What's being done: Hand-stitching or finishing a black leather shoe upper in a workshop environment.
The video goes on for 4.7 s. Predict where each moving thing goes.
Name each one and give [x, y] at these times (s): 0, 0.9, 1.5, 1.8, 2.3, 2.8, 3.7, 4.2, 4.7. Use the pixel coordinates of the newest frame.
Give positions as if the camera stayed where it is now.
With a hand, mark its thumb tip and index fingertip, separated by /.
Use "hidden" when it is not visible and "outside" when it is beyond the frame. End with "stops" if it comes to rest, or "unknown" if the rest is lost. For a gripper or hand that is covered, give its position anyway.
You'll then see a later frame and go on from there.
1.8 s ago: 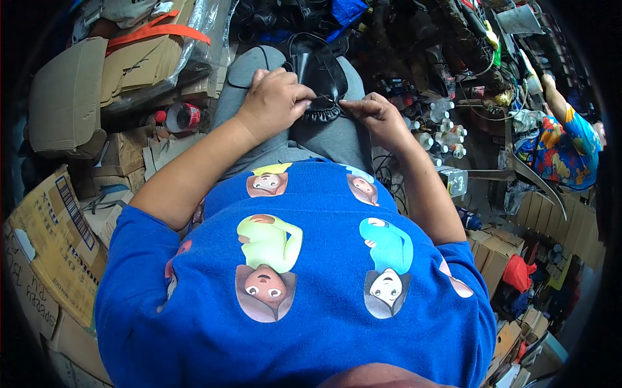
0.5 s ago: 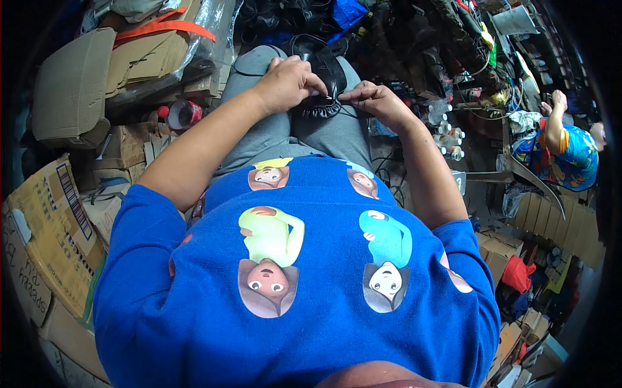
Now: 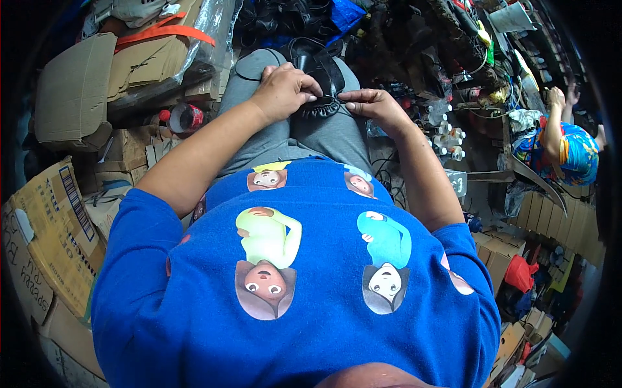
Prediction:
black leather shoe upper: [320, 76] [317, 78] [321, 80] [320, 79] [316, 74] [314, 82] [321, 96] [320, 99] [317, 103]
black thread with needles: [330, 97] [327, 103] [333, 100] [348, 108] [333, 94] [345, 104] [348, 99] [337, 97] [335, 101]
left hand: [311, 101]/[317, 96] [316, 103]/[316, 96] [307, 97]/[307, 94] [315, 98]/[319, 96] [313, 101]/[317, 97] [237, 61]/[242, 59] [316, 86]/[326, 72] [330, 95]/[334, 94] [321, 99]/[332, 98]
right hand: [346, 108]/[338, 98] [340, 111]/[335, 102] [350, 101]/[352, 100] [364, 112]/[368, 113] [351, 101]/[350, 98] [426, 81]/[417, 79] [367, 98]/[365, 91] [345, 104]/[342, 99] [349, 104]/[339, 101]

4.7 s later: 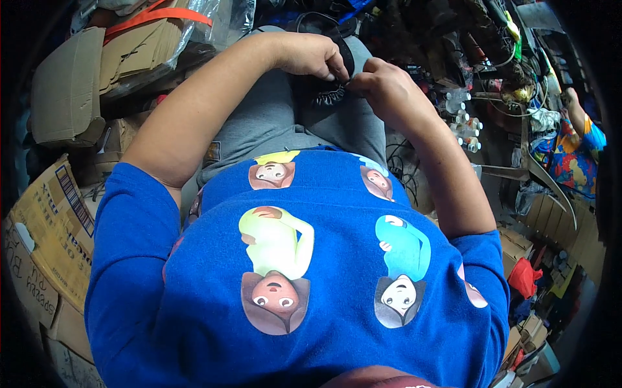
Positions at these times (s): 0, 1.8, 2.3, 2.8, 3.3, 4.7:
black leather shoe upper: [327, 85] [314, 60] [318, 47] [332, 57] [326, 71] [327, 63]
black thread with needles: [346, 84] [306, 89] [310, 76] [330, 79] [342, 73] [338, 73]
left hand: [331, 82]/[343, 80] [285, 27]/[268, 22] [284, 24]/[279, 10] [323, 68]/[327, 58] [339, 67]/[342, 64] [325, 53]/[336, 47]
right hand: [362, 89]/[351, 85] [333, 92]/[340, 75] [335, 78]/[347, 80] [344, 83]/[360, 87] [367, 83]/[359, 73] [352, 81]/[347, 71]

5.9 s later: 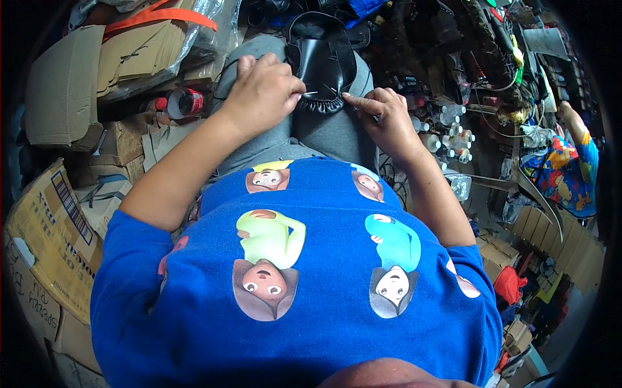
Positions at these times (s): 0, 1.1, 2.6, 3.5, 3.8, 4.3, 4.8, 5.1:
black leather shoe upper: [320, 66] [330, 66] [323, 65] [318, 71] [318, 71] [318, 71] [324, 87] [324, 89]
black thread with needles: [326, 93] [337, 90] [352, 100] [353, 93] [358, 92] [355, 99] [346, 91] [343, 90]
left hand: [294, 96]/[300, 89] [320, 83]/[328, 84] [321, 91]/[323, 87] [211, 88]/[221, 80] [335, 122]/[334, 125] [178, 66]/[177, 53] [334, 88]/[336, 77] [332, 90]/[340, 88]
right hand: [364, 114]/[346, 100] [360, 101]/[344, 91] [376, 113]/[378, 110] [415, 98]/[412, 95] [394, 66]/[381, 69] [432, 142]/[432, 136] [361, 93]/[355, 86] [355, 101]/[349, 91]

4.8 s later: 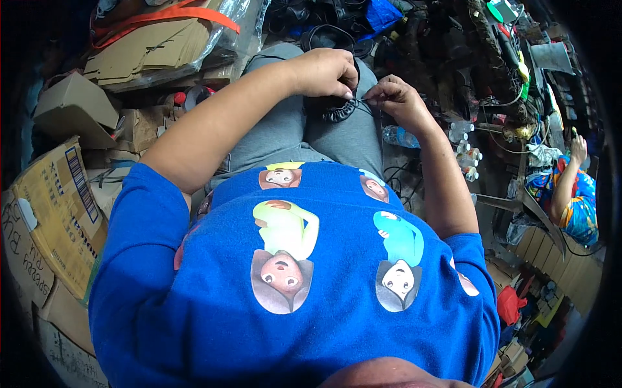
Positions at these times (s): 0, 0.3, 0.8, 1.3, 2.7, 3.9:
black leather shoe upper: [337, 95] [336, 97] [333, 99] [330, 78] [329, 59] [319, 77]
black thread with needles: [358, 101] [355, 99] [349, 100] [363, 99] [359, 94] [327, 107]
left hand: [346, 97]/[349, 87] [344, 99]/[352, 97] [335, 101]/[349, 96] [263, 61]/[270, 56] [284, 35]/[278, 27] [318, 113]/[315, 103]
right hand: [371, 104]/[366, 96] [366, 110]/[360, 101] [369, 109]/[355, 104] [468, 117]/[457, 107] [373, 95]/[373, 85] [331, 104]/[349, 97]

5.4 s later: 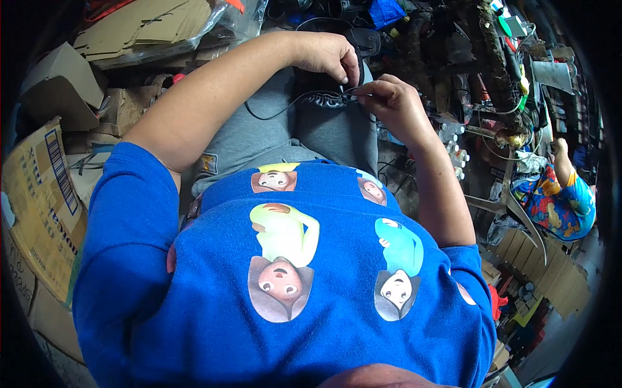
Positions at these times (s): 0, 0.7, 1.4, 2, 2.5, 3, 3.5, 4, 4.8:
black leather shoe upper: [335, 83] [327, 83] [325, 65] [330, 64] [337, 61] [331, 60] [331, 61] [332, 60] [337, 107]
black thread with needles: [344, 93] [341, 92] [327, 87] [336, 93] [339, 89] [337, 93] [345, 94] [360, 99] [366, 102]
left hand: [342, 85]/[352, 88] [330, 92]/[348, 88] [261, 64]/[288, 57] [311, 87]/[321, 85] [321, 88]/[332, 83] [324, 94]/[323, 87] [315, 88]/[316, 86] [323, 93]/[325, 91] [356, 89]/[358, 96]
right hand: [365, 103]/[358, 93] [361, 106]/[352, 94] [360, 117]/[346, 101] [368, 104]/[349, 93] [361, 106]/[346, 93] [347, 99]/[344, 94] [361, 101]/[363, 99] [391, 85]/[394, 79] [422, 48]/[404, 47]

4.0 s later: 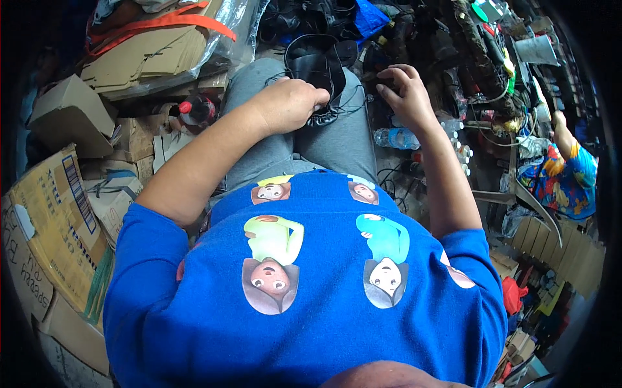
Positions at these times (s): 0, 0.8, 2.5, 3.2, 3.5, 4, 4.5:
black leather shoe upper: [319, 74] [317, 117] [325, 80] [311, 84] [311, 84] [311, 84] [318, 96]
black thread with needles: [350, 107] [348, 109] [335, 109] [348, 108] [333, 107] [338, 110] [351, 113]
left hand: [315, 106]/[316, 104] [331, 99]/[334, 104] [314, 110]/[333, 107] [227, 64]/[234, 60] [203, 35]/[222, 46] [191, 63]/[196, 39] [332, 93]/[329, 85]
right hand: [378, 89]/[380, 83] [396, 49]/[379, 51] [352, 120]/[342, 115] [458, 126]/[444, 119] [392, 138]/[400, 145] [403, 96]/[400, 89] [369, 127]/[378, 131]

